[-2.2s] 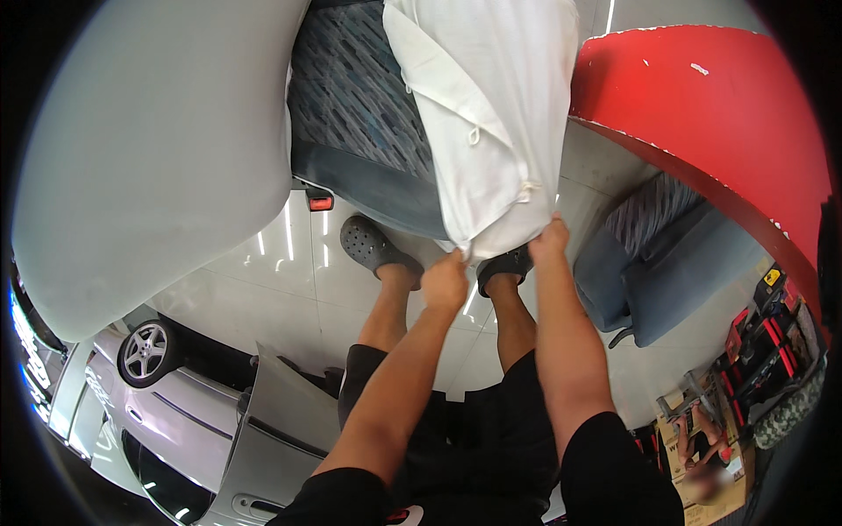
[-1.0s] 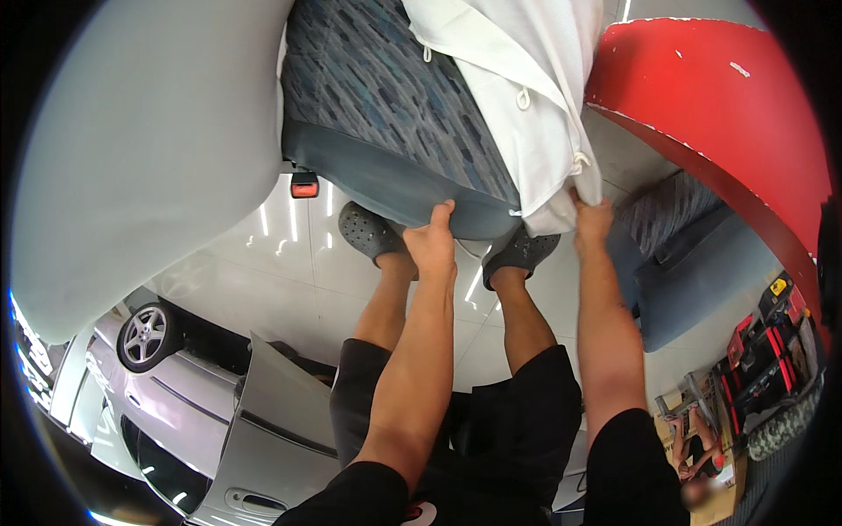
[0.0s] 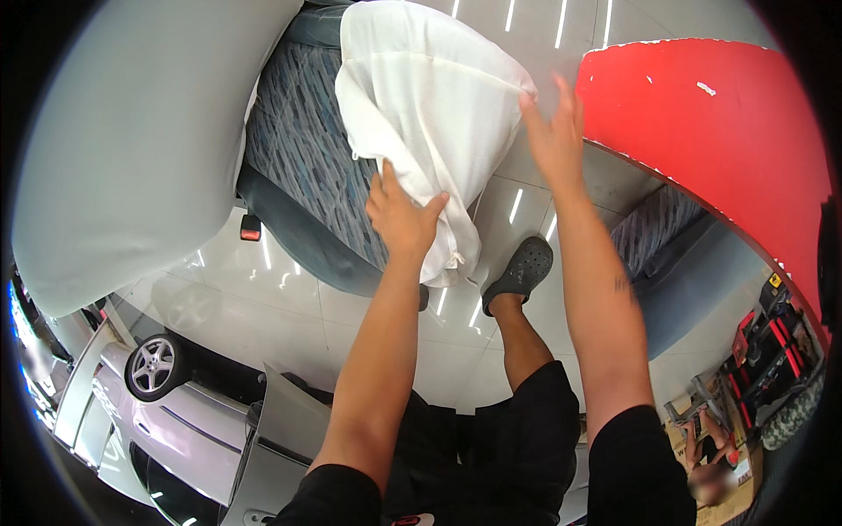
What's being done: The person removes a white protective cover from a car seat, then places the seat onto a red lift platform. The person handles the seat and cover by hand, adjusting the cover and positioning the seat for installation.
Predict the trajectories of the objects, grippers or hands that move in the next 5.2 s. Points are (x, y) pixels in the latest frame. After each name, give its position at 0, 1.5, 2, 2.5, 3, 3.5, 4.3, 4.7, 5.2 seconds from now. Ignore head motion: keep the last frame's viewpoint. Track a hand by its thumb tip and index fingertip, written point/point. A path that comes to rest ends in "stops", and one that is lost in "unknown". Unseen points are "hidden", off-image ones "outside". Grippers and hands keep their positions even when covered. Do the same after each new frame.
white fabric seat cushion cover: (428, 125) (507, 230) (507, 230) (507, 230) (507, 230) (512, 258) (519, 309) (518, 274) (526, 284)
blue-grey car seat with white backrest: (289, 145) (289, 145) (314, 136) (322, 152) (340, 143) (355, 122) (312, 139) (273, 147) (324, 97)
left hand: (432, 196)/(384, 164) (352, 281)/(320, 274) (348, 274)/(350, 278) (354, 287)/(354, 298) (356, 310)/(355, 319) (316, 310)/(313, 320) (202, 317)/(193, 317) (318, 390)/(187, 311) (279, 363)/(154, 282)
right hand: (517, 106)/(545, 95) (547, 204)/(543, 172) (499, 137)/(507, 105) (504, 140)/(508, 133) (545, 201)/(553, 186) (547, 239)/(557, 223) (574, 279)/(586, 248) (581, 255)/(597, 224) (549, 335)/(548, 320)

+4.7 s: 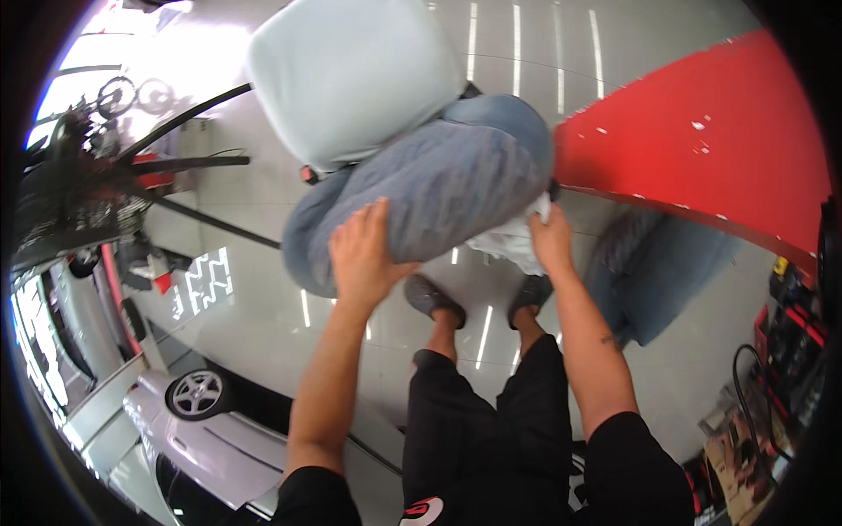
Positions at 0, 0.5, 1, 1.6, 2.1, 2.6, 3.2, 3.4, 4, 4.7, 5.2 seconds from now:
white fabric seat cushion cover: (510, 239) (509, 230) (455, 404) (452, 285) (476, 300) (504, 309) (446, 395) (429, 393) (390, 381) (335, 422) (337, 399)
blue-grey car seat with white backrest: (401, 171) (419, 156) (406, 164) (374, 172) (352, 184) (364, 181) (383, 165) (352, 132) stops
left hand: (417, 263)/(384, 202) (401, 249)/(369, 193) (401, 245)/(371, 192) (412, 264)/(389, 219) (356, 298)/(346, 293) (417, 283)/(395, 272) (447, 270)/(426, 260) (425, 281)/(401, 265) (333, 335)/(348, 338) (381, 475)/(364, 431) (259, 503)/(254, 468)
right hand: (533, 214)/(543, 203) (514, 231)/(518, 236) (469, 476)/(440, 453) (454, 237)/(478, 234) (482, 247)/(490, 243) (497, 305)/(508, 290) (478, 461)/(472, 463) (467, 457)/(462, 458) (427, 444)/(430, 441) (388, 460)/(375, 440) (377, 372)/(379, 361)

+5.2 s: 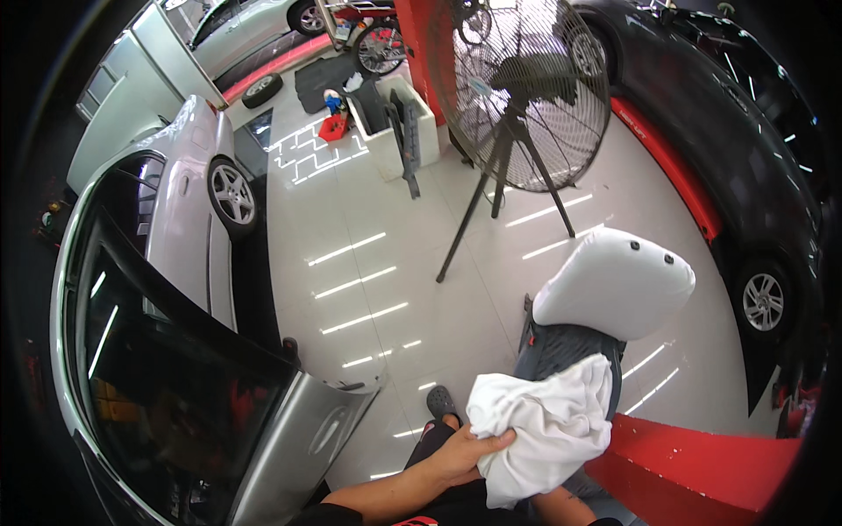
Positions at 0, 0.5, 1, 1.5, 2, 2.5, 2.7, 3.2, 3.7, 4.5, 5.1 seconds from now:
white fabric seat cushion cover: (542, 423) (467, 374) (480, 267) (349, 219) (295, 177) (335, 129) (344, 124) (360, 82) (366, 36) (401, 84) (398, 97)
left hand: (506, 437)/(518, 415) (435, 374)/(415, 328) (472, 297)/(464, 234) (353, 226)/(337, 216) (290, 179)/(291, 178) (322, 127)/(334, 138) (335, 122)/(342, 120) (353, 80)/(356, 81) (370, 47)/(355, 38) (387, 103)/(396, 96) (405, 90)/(407, 88)
right hand: (527, 428)/(509, 422) (477, 354)/(463, 348) (471, 267)/(459, 271) (430, 227)/(422, 231) (354, 180)/(368, 181) (329, 122)/(343, 126) (343, 118)/(344, 122) (382, 111)/(389, 120) (336, 196)/(342, 210) (303, 217)/(308, 229) (293, 238)/(295, 252)

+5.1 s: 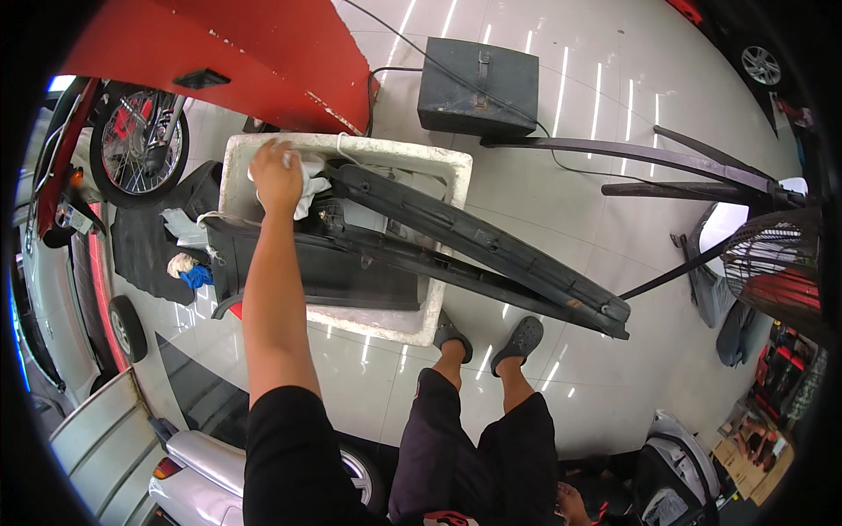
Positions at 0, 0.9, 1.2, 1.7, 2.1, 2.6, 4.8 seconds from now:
blue-grey car seat with white backrest: (717, 263) (717, 263) (717, 263) (717, 263) (717, 263) (731, 230) (701, 250)
left hand: (295, 156)/(285, 146) (448, 368)/(446, 350) (424, 391)/(416, 374) (683, 423)/(684, 407) (762, 330)/(762, 316) (785, 247)/(790, 219) (772, 226)/(772, 188)
right hand: (555, 491)/(555, 483) (560, 473)/(564, 459) (606, 469)/(608, 456) (690, 425)/(689, 413) (712, 402)/(705, 394) (719, 388)/(712, 380) (750, 332)/(735, 333)

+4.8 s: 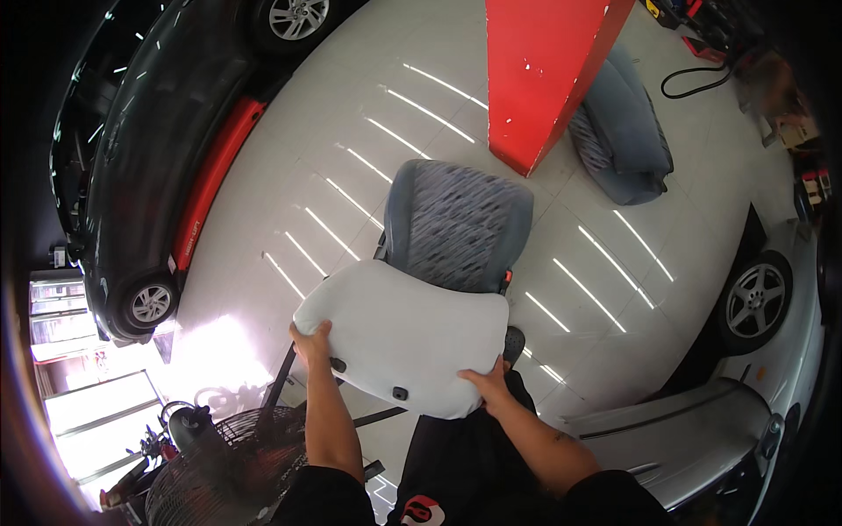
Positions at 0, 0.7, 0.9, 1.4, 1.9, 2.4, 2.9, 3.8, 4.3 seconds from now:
blue-grey car seat with white backrest: (441, 276) (407, 224) (401, 199) (412, 174) (397, 166) (389, 161) (394, 165) (403, 177) (396, 175)
left hand: (327, 321)/(291, 318) (325, 290)/(306, 318) (323, 266)/(319, 295) (341, 222)/(337, 256) (336, 218)/(337, 246) (333, 230)/(339, 237) (337, 231)/(345, 233) (325, 248)/(342, 252) (406, 188)/(386, 179)
right hand: (456, 375)/(485, 353) (487, 220)/(499, 224) (478, 162)/(490, 167) (483, 107)/(497, 116) (477, 108)/(494, 119) (442, 124)/(458, 129) (460, 109)/(468, 118) (468, 113)/(484, 111) (450, 148)/(444, 139)

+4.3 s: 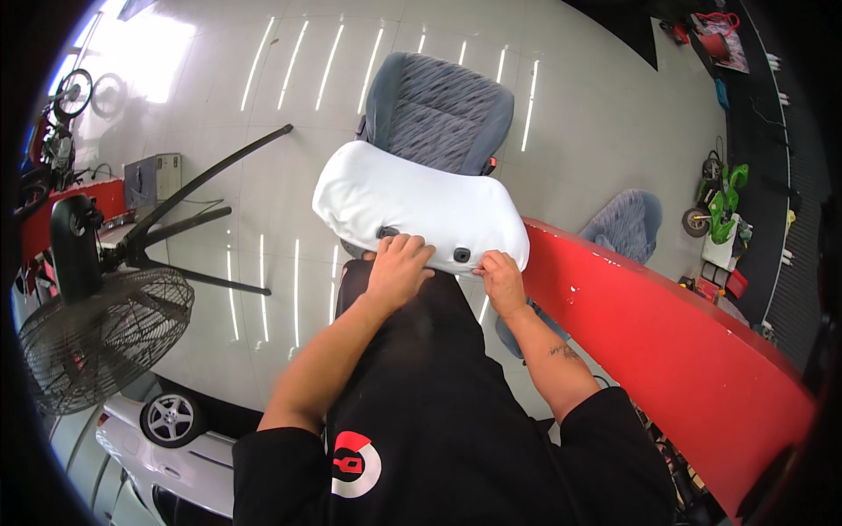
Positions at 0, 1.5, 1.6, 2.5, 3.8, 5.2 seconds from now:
blue-grey car seat with white backrest: (428, 164) (420, 159) (420, 161) (419, 154) (422, 140) (418, 119)
left hand: (428, 268)/(427, 246) (351, 238)/(352, 222) (352, 239)/(354, 222) (351, 225)/(344, 223) (311, 180)/(327, 182) (306, 75)/(316, 83)
right hand: (477, 271)/(483, 265) (403, 188)/(406, 198) (403, 189)/(405, 201) (413, 186)/(420, 194) (530, 237)/(513, 248) (556, 205)/(560, 196)

